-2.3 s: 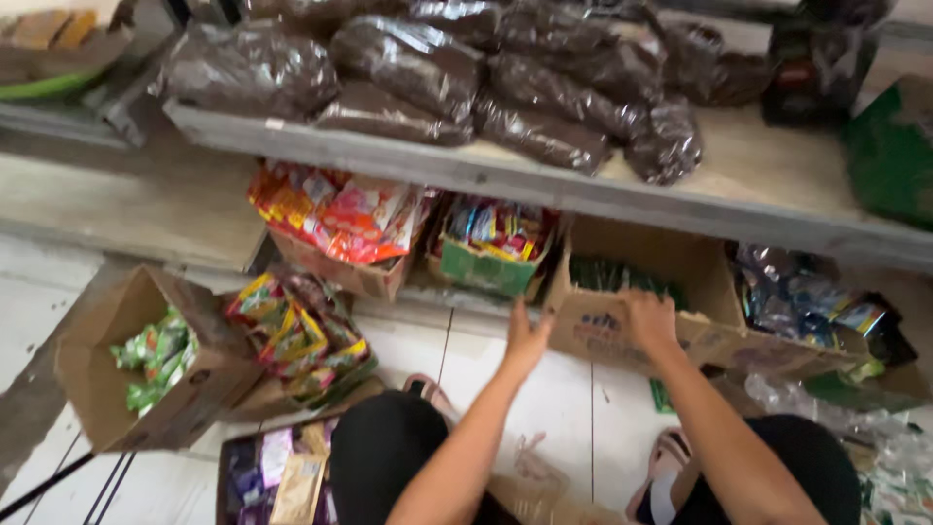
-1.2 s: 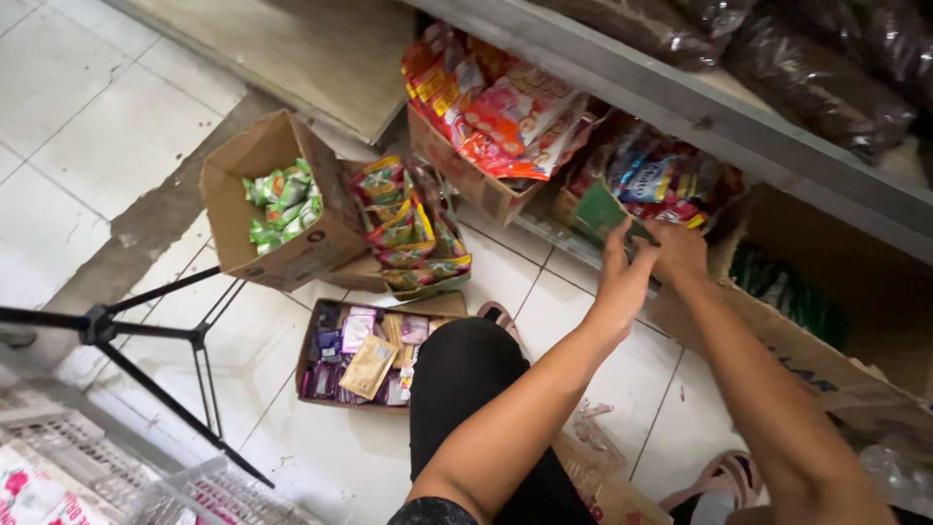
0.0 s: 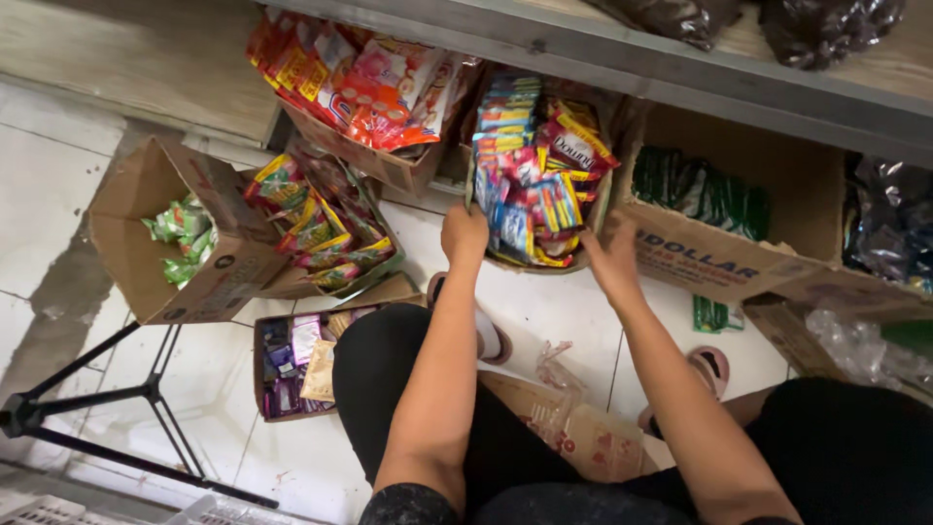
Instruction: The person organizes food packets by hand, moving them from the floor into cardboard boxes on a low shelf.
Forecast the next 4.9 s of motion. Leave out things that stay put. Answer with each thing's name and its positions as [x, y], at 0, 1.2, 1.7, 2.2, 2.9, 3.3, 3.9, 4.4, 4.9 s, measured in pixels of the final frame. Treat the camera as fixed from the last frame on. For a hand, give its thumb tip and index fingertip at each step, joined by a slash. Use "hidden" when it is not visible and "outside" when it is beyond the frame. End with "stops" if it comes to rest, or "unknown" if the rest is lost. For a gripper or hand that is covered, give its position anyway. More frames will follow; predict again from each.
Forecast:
small green box of colorful sachets: [536, 172] [581, 318] [609, 309] [663, 355] [663, 355] [663, 355] [663, 355] hidden hidden
brown DOLLAR cardboard box of green sachets: [729, 211] [729, 211] [729, 211] [729, 211] [726, 220] [733, 227] [678, 275] [630, 302] [621, 317]
left hand: [475, 205]/[471, 213] [529, 316]/[519, 317] [553, 330]/[545, 312] [611, 262]/[601, 230] [652, 262]/[662, 225] [639, 294]/[654, 255] [594, 335]/[613, 319] [563, 354]/[569, 341] [566, 308]/[529, 284]
right hand: [585, 229]/[611, 212] [617, 347]/[620, 347] [614, 352]/[623, 348] [575, 231]/[575, 223] [775, 214]/[799, 201] [791, 300]/[812, 275] [726, 353]/[723, 350] [693, 380]/[689, 382] [677, 349]/[679, 354]

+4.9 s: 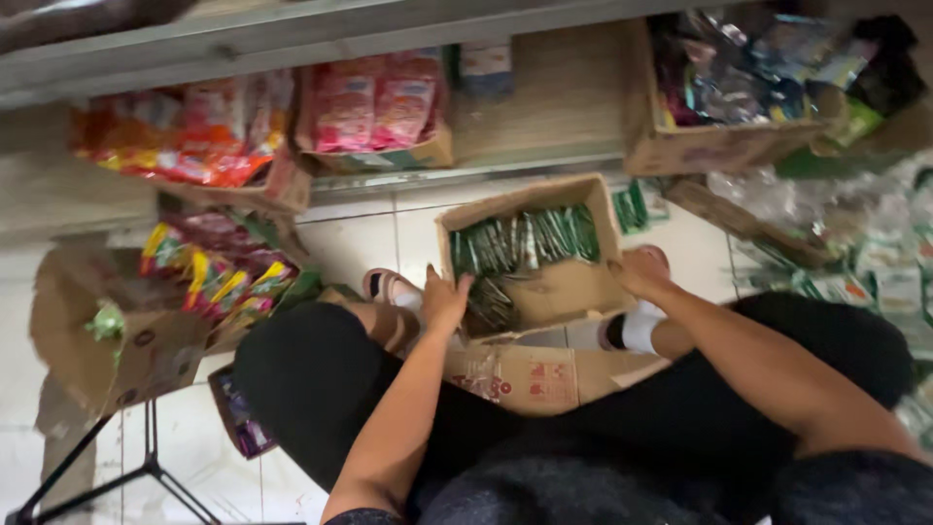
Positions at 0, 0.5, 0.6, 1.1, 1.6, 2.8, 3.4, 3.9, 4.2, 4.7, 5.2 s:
brown DOLLAR cardboard box of green sachets: [534, 257] [519, 237] [517, 235] [519, 233] [511, 234] [505, 228] stops
bunch of green-white garlic powder sachets: [639, 206] [639, 206] [639, 206] [639, 206] [639, 206] [639, 206] [639, 206] [639, 206] [639, 206] [613, 214] [622, 217]
left hand: [468, 274]/[428, 266] [435, 252]/[430, 257] [432, 252]/[429, 252] [435, 243]/[431, 245] [419, 233]/[420, 233] [419, 237]/[414, 231] [417, 240]/[415, 232] [421, 228]/[398, 215] [459, 237]/[422, 211] [468, 234]/[427, 199] [476, 224]/[424, 196]
right hand: [603, 264]/[611, 266] [597, 244]/[609, 249] [597, 244]/[608, 248] [590, 234]/[609, 233] [510, 271]/[511, 248] [473, 291]/[452, 265] [460, 302]/[452, 266] [592, 202]/[594, 185] [614, 242]/[657, 210] [606, 236]/[631, 203] [635, 219]/[628, 206]

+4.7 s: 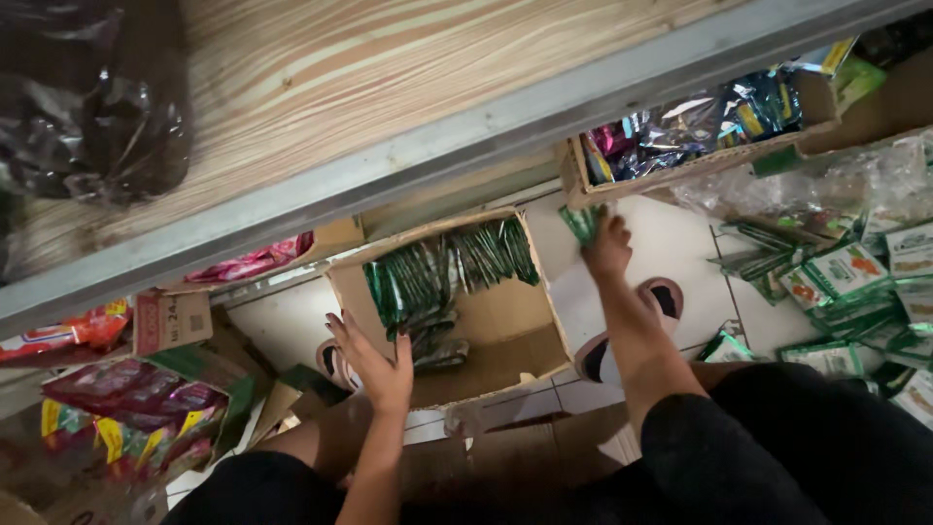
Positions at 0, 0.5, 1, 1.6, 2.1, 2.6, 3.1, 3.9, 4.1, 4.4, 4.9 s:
bunch of green-white garlic powder sachets: [585, 223] [590, 244] [478, 335] [434, 352] [424, 353] [423, 356] [423, 360] [447, 339] [449, 334] [469, 336] [511, 300]
left hand: [403, 334]/[344, 313] [411, 318]/[342, 304] [487, 370]/[450, 304] [427, 367]/[430, 341] [387, 376]/[400, 347] [378, 380]/[388, 349] [381, 383]/[391, 354] [377, 355]/[394, 319] [390, 347]/[413, 310] [399, 349]/[421, 311] [340, 358]/[351, 328]
right hand: [581, 251]/[602, 209] [603, 249]/[595, 227] [513, 389]/[497, 325] [461, 394]/[457, 342] [468, 369]/[463, 338] [469, 374]/[465, 341] [468, 379]/[466, 341] [478, 362]/[466, 331] [463, 361]/[460, 331] [476, 358]/[467, 323] [504, 319]/[498, 284]

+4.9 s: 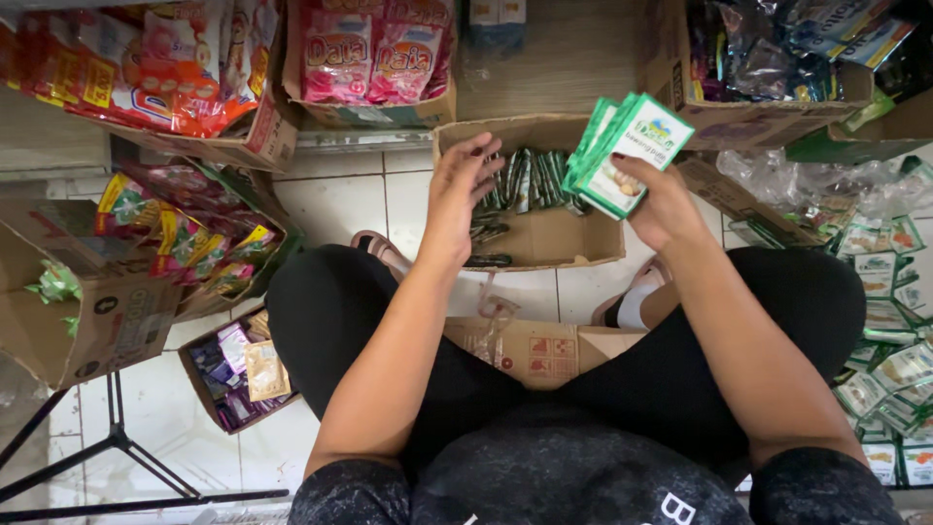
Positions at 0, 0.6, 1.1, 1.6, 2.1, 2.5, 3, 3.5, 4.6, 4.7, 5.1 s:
bunch of green-white garlic powder sachets: [625, 155] [642, 162] [700, 151] [714, 156] [676, 155] [565, 192] [519, 227] [500, 220] [485, 228] [487, 230] [494, 225]
left hand: [475, 154]/[485, 137] [502, 195]/[504, 186] [532, 247]/[536, 243] [492, 250]/[492, 238] [484, 218]/[476, 201] [438, 194]/[420, 165] [451, 210]/[425, 173] [448, 215]/[422, 175] [469, 222]/[429, 182] [470, 221]/[429, 180] [475, 199]/[442, 166]
right hand: [620, 164]/[616, 140] [630, 172]/[628, 145] [683, 169]/[678, 137] [691, 179]/[685, 151] [653, 175]/[646, 151] [563, 216]/[585, 168] [534, 225]/[519, 217] [517, 233]/[513, 213] [498, 240]/[480, 231] [497, 243]/[482, 235] [532, 204]/[507, 186]

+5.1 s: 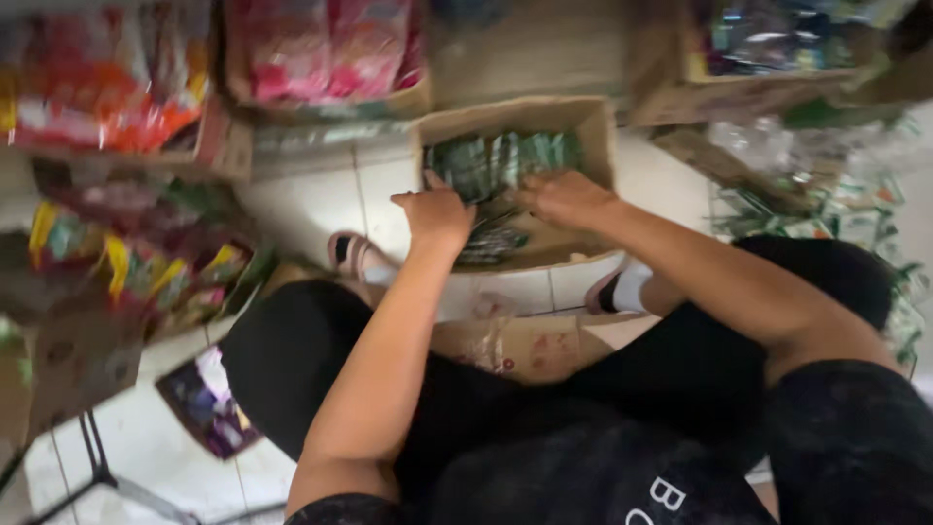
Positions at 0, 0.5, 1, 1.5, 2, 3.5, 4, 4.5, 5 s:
long strip of green-white seasoning sachets: hidden [888, 357] [888, 357] [759, 352] [896, 299] [642, 221] [630, 234] [622, 223] [619, 213]
left hand: [472, 210]/[432, 177] [725, 225]/[758, 150] [758, 315]/[809, 281] [737, 322]/[765, 275] [833, 301]/[823, 263] [566, 208]/[544, 191] [582, 230]/[564, 185] [589, 217]/[565, 162] [556, 183]/[537, 139]
right hand: [534, 210]/[506, 193] [928, 293]/outside [746, 327]/[795, 314] [733, 355]/[764, 358] [822, 319]/[860, 306] [636, 215]/[626, 163] [624, 238]/[600, 184] [630, 225]/[610, 174] [635, 227]/[629, 162]

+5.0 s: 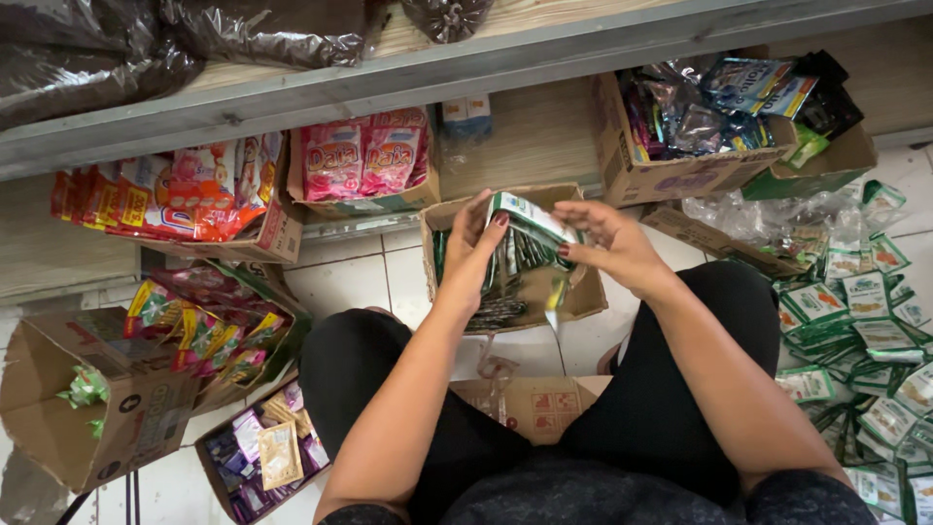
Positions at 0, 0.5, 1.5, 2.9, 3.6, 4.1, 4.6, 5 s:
long strip of green-white seasoning sachets: [534, 230] [546, 228] [509, 232] [574, 216] [675, 255] [712, 254] [653, 221] [547, 235]
left hand: [504, 221]/[492, 192] [513, 230]/[498, 194] [453, 204]/[470, 181] [497, 221]/[506, 211] [641, 319]/[628, 251] [674, 340]/[661, 264] [614, 278]/[587, 216] [541, 226]/[529, 200]
right hand: [566, 253]/[560, 206] [574, 243]/[574, 198] [541, 269]/[551, 191] [603, 218]/[601, 184] [722, 228]/[693, 193] [788, 241]/[753, 193] [719, 219]/[721, 169] [582, 262]/[575, 230]

